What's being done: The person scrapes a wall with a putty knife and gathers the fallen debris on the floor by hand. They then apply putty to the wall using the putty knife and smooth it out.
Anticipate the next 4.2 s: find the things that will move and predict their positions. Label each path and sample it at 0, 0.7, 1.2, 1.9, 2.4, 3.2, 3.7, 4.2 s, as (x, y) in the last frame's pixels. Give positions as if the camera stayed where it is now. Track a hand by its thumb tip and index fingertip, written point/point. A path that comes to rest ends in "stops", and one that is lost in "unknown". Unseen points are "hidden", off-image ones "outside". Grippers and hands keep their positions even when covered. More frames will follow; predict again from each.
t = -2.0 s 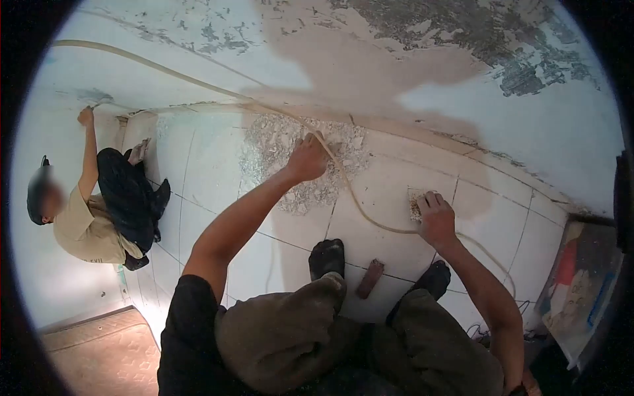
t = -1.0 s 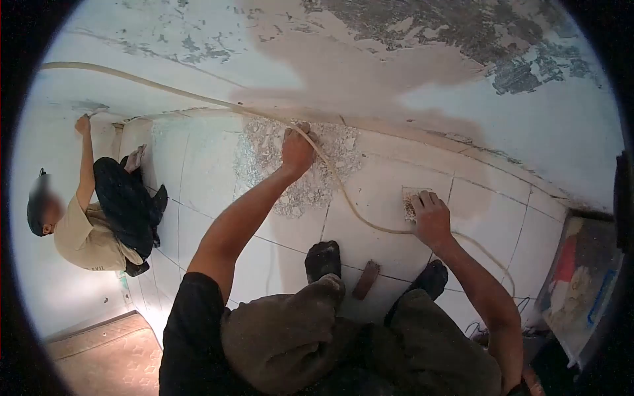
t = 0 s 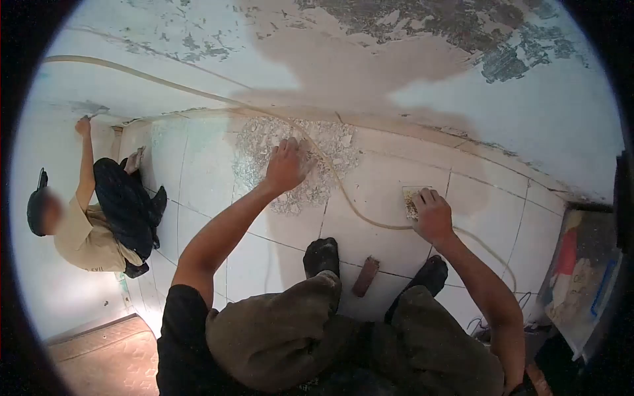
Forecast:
left hand: (315, 164)/(306, 145) (316, 147)/(312, 129) (318, 142)/(321, 133) (317, 150)/(323, 138) (304, 150)/(303, 138) (315, 148)/(320, 138) stops

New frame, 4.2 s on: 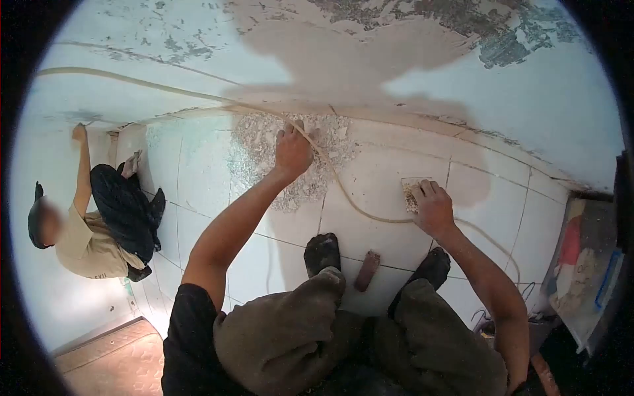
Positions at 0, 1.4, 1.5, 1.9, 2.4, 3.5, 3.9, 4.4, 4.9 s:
left hand: (311, 141)/(313, 132) (261, 183)/(264, 162) (259, 182)/(265, 161) (251, 191)/(255, 172) (263, 181)/(265, 163) (267, 189)/(277, 172) (263, 184)/(267, 165) (260, 182)/(268, 165) (269, 185)/(269, 165)

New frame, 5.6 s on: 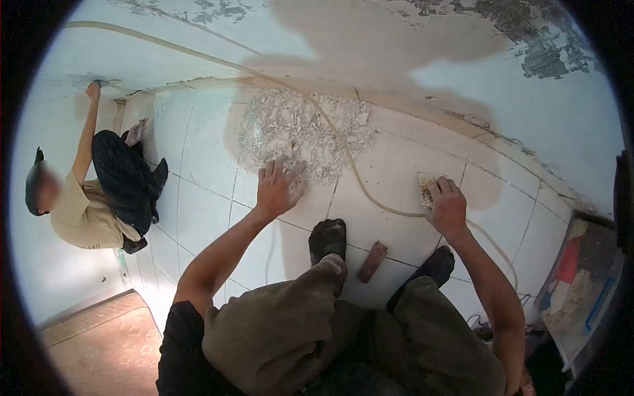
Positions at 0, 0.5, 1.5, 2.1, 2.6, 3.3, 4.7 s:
putty knife: (425, 186) (426, 185) (426, 186) (428, 183) (425, 179) (425, 186) (443, 188)
left hand: (302, 185)/(303, 162) (317, 167)/(312, 144) (290, 172)/(286, 165) (364, 231)/(377, 217) (377, 236)/(391, 225) (385, 236)/(396, 226) (357, 228)/(365, 211)
right hand: (429, 205)/(432, 185) (429, 206)/(431, 186) (427, 206)/(431, 186) (425, 195)/(425, 179) (423, 190)/(426, 181) (426, 194)/(428, 187) (448, 200)/(445, 194)

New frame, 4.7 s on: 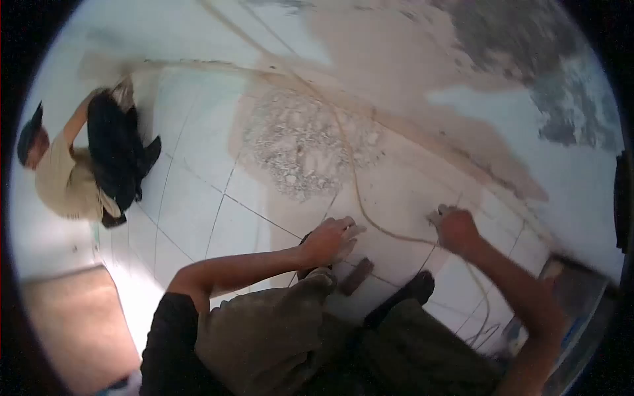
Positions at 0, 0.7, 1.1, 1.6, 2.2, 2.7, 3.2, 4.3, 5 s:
putty knife: (436, 217) (432, 235) (442, 228) (434, 229) stops
left hand: (352, 243)/(362, 228) (349, 247)/(358, 236) (310, 185)/(304, 182) (290, 140)/(284, 125) (288, 144)/(282, 129) (297, 137)/(287, 120) (329, 172)/(331, 144) (322, 142)/(316, 115) (348, 158)/(347, 135)
right hand: (439, 229)/(436, 223) (433, 246)/(429, 233) (435, 232)/(439, 229) stops

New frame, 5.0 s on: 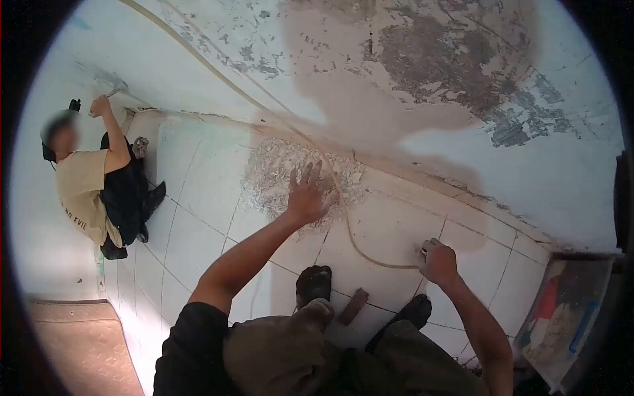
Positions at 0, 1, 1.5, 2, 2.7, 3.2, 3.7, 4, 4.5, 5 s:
putty knife: (423, 250) (509, 131) (517, 165) (509, 145) (534, 148) (464, 144) (503, 153) (463, 152) (485, 147) (530, 157)
left hand: (334, 197)/(331, 176) (369, 255)/(371, 241) (336, 245)/(332, 238) (278, 180)/(272, 168) (286, 180)/(274, 162) (297, 180)/(288, 164) (313, 202)/(304, 195) (318, 211)/(306, 208) (328, 228)/(318, 226) (336, 253)/(336, 246)
right hand: (420, 255)/(424, 251) (515, 162)/(512, 138) (506, 182)/(509, 156) (515, 166)/(513, 146) (540, 181)/(539, 152) (500, 168)/(491, 151) (519, 183)/(518, 160) (485, 171)/(481, 151) (499, 172)/(498, 155) (537, 165)/(530, 158)

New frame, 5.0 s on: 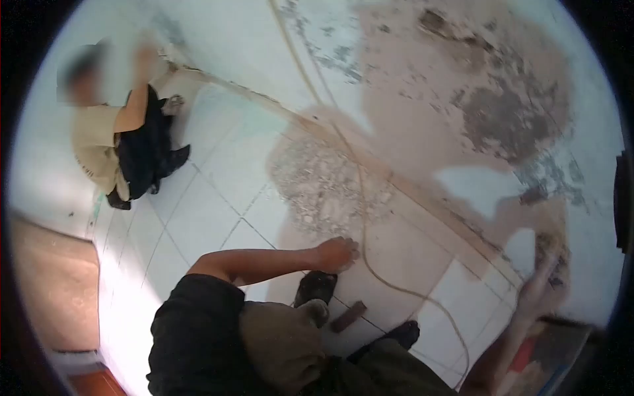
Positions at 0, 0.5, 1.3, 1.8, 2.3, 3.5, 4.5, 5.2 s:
putty knife: (550, 234) (580, 223) (542, 208) (517, 205) (498, 201) (565, 224) (465, 229) (418, 274)
left hand: (349, 264)/(350, 257) (353, 263)/(356, 256) (356, 258)/(365, 248) (355, 256)/(363, 244) (356, 240)/(362, 231) (354, 236)/(357, 228) (367, 226)/(369, 217) (339, 279)/(355, 271)
right hand: (554, 242)/(549, 233) (580, 237)/(575, 230) (546, 223)/(548, 210) (526, 224)/(528, 209) (504, 233)/(506, 220) (567, 252)/(569, 234) (466, 248)/(467, 226) (418, 282)/(417, 273)

